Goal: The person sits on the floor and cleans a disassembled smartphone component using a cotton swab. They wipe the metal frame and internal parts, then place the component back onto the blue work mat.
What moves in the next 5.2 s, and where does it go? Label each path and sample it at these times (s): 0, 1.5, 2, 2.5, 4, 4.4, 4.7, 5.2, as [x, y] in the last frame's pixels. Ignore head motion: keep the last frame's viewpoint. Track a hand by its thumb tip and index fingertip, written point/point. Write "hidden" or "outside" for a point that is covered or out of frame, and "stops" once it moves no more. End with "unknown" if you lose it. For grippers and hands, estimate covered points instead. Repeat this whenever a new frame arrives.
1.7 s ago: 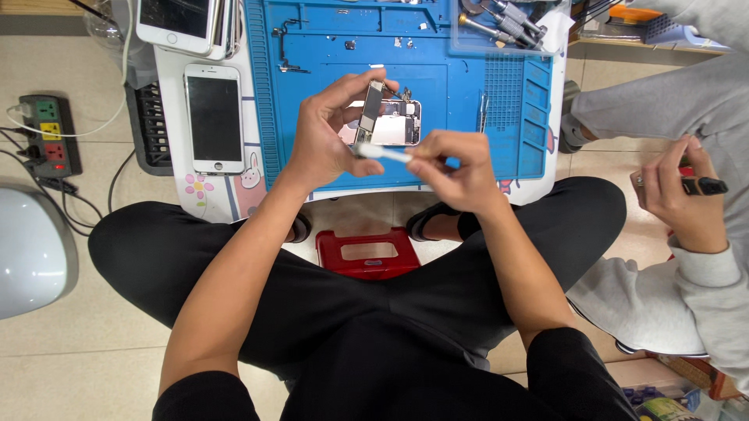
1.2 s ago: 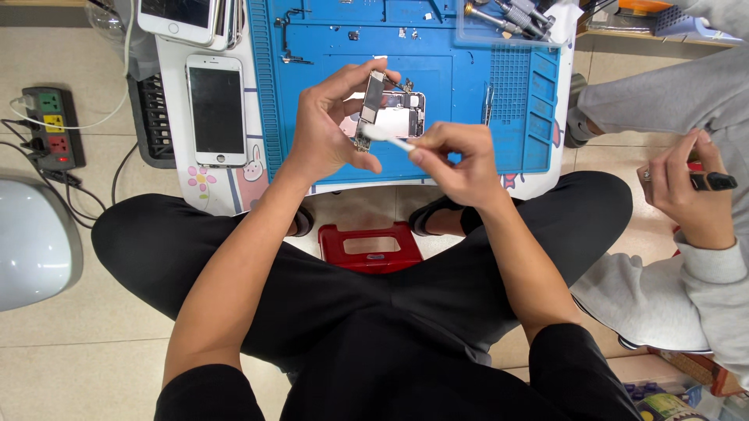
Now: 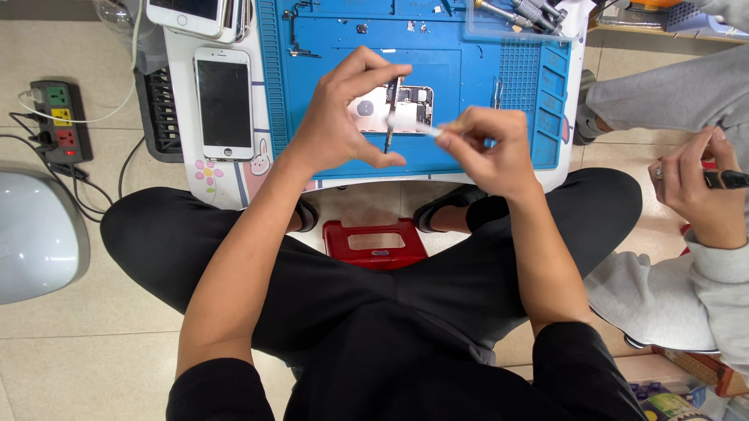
white toothbrush with peach handle: [439, 133] [451, 112] [439, 154] [449, 111] [439, 133] [441, 145] [442, 143] [447, 109]
left hand: [412, 163]/[411, 70] [414, 175]/[420, 82] [413, 177]/[418, 80] [415, 176]/[419, 77] [413, 167]/[410, 69] [411, 164]/[405, 62] [415, 166]/[407, 66] [417, 170]/[414, 71]
right hand: [437, 134]/[441, 137] [448, 111]/[453, 118] [433, 154]/[441, 159] [446, 110]/[450, 115] [437, 133]/[446, 141] [435, 139]/[440, 145] [439, 143]/[442, 146] [446, 109]/[448, 118]

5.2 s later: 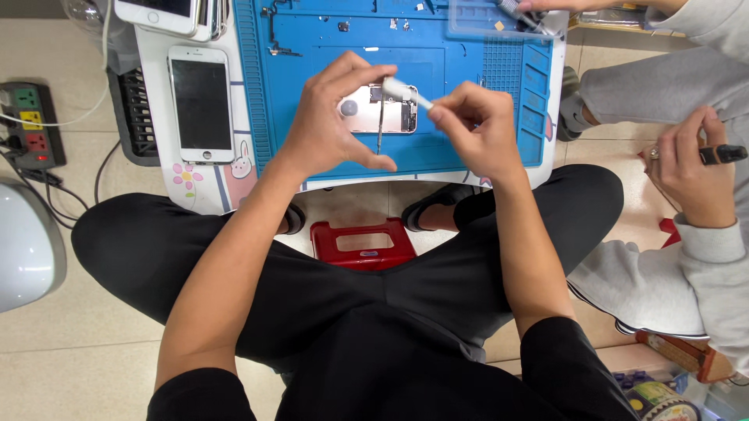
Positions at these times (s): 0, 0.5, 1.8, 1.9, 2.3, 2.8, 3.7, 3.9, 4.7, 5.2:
smartphone logic board: [382, 117] [360, 93] [359, 108] [351, 99] [362, 114] [361, 105] [359, 109] [358, 108] [368, 112] [363, 110]
white toothbrush with peach handle: [432, 108] [413, 115] [411, 123] [399, 164] [412, 120] [402, 147] [404, 147] [404, 141] [420, 111] [411, 115]
left hand: [402, 171]/[398, 70] [365, 154]/[372, 41] [372, 171]/[371, 55] [361, 173]/[361, 46] [372, 184]/[373, 62] [385, 187]/[372, 54] [381, 186]/[370, 56] [382, 182]/[372, 57] [384, 186]/[377, 59] [384, 183]/[369, 55]
right hand: [431, 108]/[433, 117] [412, 124]/[411, 123] [411, 132]/[410, 131] [392, 170]/[389, 155] [412, 126]/[408, 128] [394, 149]/[394, 144] [394, 150]/[395, 145] [397, 146]/[393, 135] [416, 116]/[413, 108] [411, 122]/[412, 124]

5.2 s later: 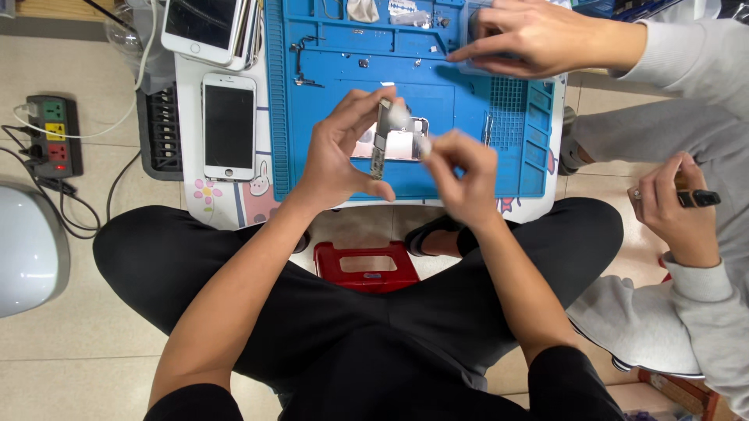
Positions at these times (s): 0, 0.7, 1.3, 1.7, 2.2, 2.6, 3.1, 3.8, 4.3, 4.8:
smartphone logic board: [382, 138] [383, 132] [384, 134] [379, 129] [389, 141] [388, 135] [388, 138] [376, 120] [374, 129] [370, 124]
white toothbrush with peach handle: [424, 145] [423, 163] [434, 153] [418, 181] [421, 158] [421, 163] [425, 146] [412, 178] [412, 149] [414, 150]
left hand: [397, 206]/[390, 90] [398, 191]/[392, 85] [399, 191]/[392, 85] [394, 193]/[386, 82] [403, 197]/[400, 94] [402, 193]/[398, 90] [403, 194]/[398, 90] [390, 182]/[381, 76] [389, 189]/[382, 81] [381, 183]/[377, 78]
right hand: [423, 151]/[424, 153] [419, 168]/[418, 156] [432, 158]/[431, 148] [413, 184]/[413, 173] [420, 165]/[418, 160] [418, 168]/[415, 157] [424, 151]/[420, 142] [408, 184]/[404, 175] [409, 157]/[408, 157] [413, 155]/[410, 153]

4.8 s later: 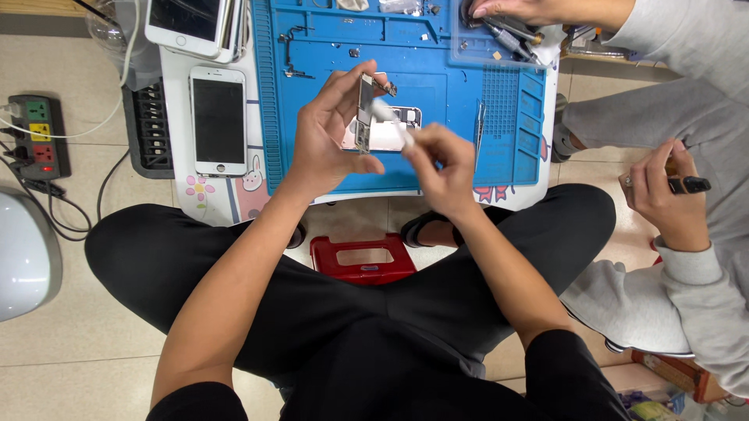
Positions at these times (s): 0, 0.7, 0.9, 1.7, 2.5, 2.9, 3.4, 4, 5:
smartphone logic board: [364, 113] [375, 118] [378, 122] [364, 115] [369, 118] [373, 122] [388, 140] [374, 137] [338, 101]
white toothbrush with peach handle: [408, 139] [412, 136] [425, 122] [404, 159] [432, 124] [422, 123] [433, 129] [379, 137] [322, 103]
left hand: [377, 173]/[369, 66] [387, 172]/[382, 71] [390, 176]/[385, 74] [374, 176]/[370, 65] [388, 183]/[373, 63] [388, 188]/[379, 68] [412, 204]/[403, 91] [378, 211]/[395, 93] [345, 167]/[357, 54]
right hand: [407, 145]/[404, 143] [411, 142]/[412, 142] [424, 125]/[421, 117] [403, 163]/[407, 165] [430, 129]/[430, 135] [421, 127]/[419, 131] [427, 132]/[426, 127] [443, 95]/[436, 81] [454, 35]/[451, 41]

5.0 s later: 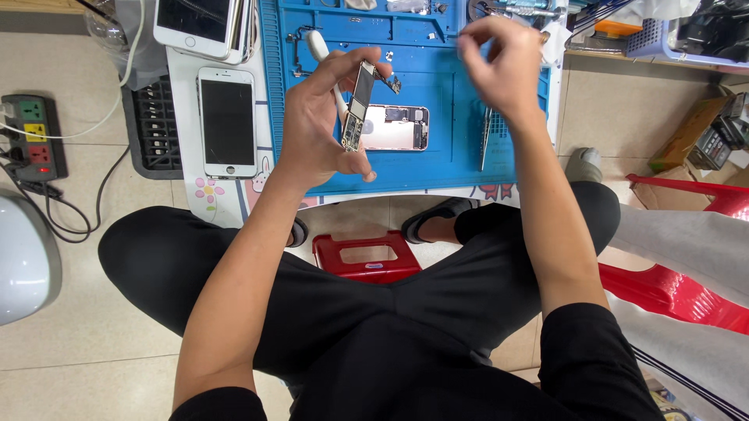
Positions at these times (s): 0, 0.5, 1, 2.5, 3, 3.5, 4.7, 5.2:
silver precision screwdriver: [523, 11] [523, 11] [519, 26] hidden [509, 39] hidden hidden [521, 21]
right hand: [463, 36]/[460, 41] [419, 62]/[427, 60] [515, 32]/[527, 24] [483, 48]/[481, 31] [522, 49]/[524, 46] [566, 9]/[572, 14] [503, 31]/[502, 35] [537, 30]/[543, 27]

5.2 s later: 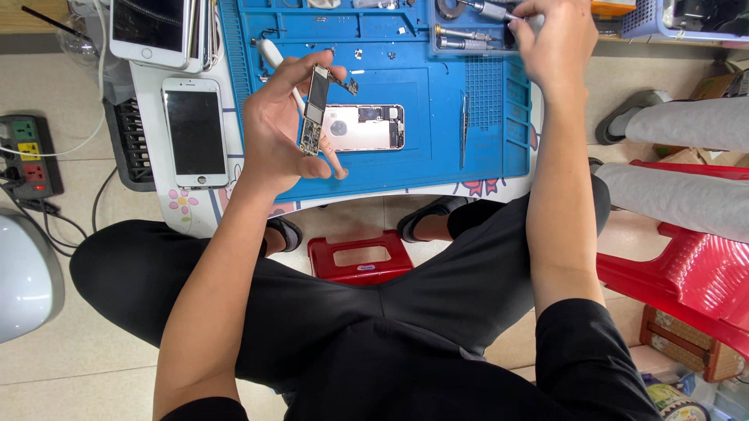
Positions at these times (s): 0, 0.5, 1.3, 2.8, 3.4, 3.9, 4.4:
smartphone logic board: [315, 110] [318, 110] [304, 102] [340, 126] [348, 126] stops
white toothbrush with peach handle: [302, 108] [304, 108] [425, 103] [405, 124] [406, 137] [419, 117] [431, 105]
left hand: [315, 180]/[327, 60] [318, 179]/[330, 60] [326, 160]/[302, 46] [353, 191]/[345, 74] [374, 190]/[345, 70] [379, 180]/[341, 76] [380, 177]/[341, 74]
right hand: [514, 18]/[520, 14] [520, 7]/outside [422, 118]/[419, 75] [408, 128]/[388, 120] [409, 145]/[392, 127] [419, 122]/[401, 106] [433, 109]/[417, 96]

